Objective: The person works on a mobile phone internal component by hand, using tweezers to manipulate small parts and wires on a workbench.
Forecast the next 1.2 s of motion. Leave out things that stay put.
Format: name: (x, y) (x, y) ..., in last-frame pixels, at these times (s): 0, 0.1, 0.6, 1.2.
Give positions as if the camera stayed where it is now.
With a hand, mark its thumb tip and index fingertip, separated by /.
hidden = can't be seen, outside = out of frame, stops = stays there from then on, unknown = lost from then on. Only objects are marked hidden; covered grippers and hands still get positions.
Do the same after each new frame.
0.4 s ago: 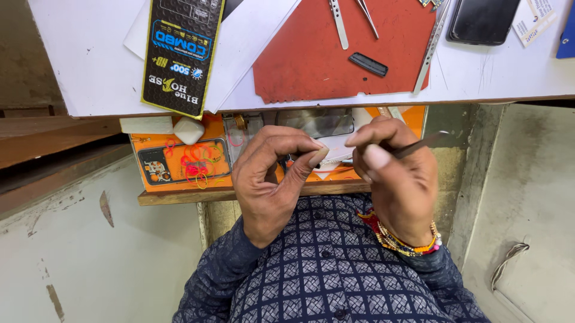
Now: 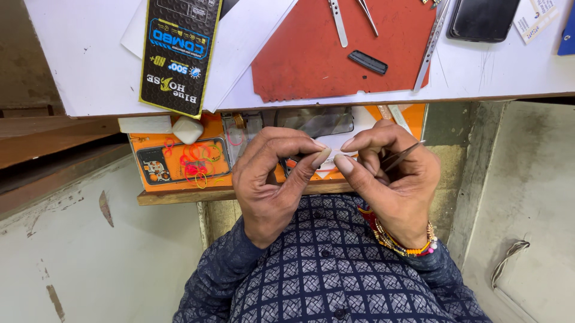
tiny phone component: (330, 149) (331, 149) (332, 150) (311, 142)
left hand: (323, 157)/(314, 147) (323, 157)/(315, 147) (324, 157)/(314, 147) (301, 152)/(297, 145)
right hand: (342, 162)/(353, 147) (343, 163)/(353, 150) (344, 160)/(353, 150) (363, 146)/(365, 130)

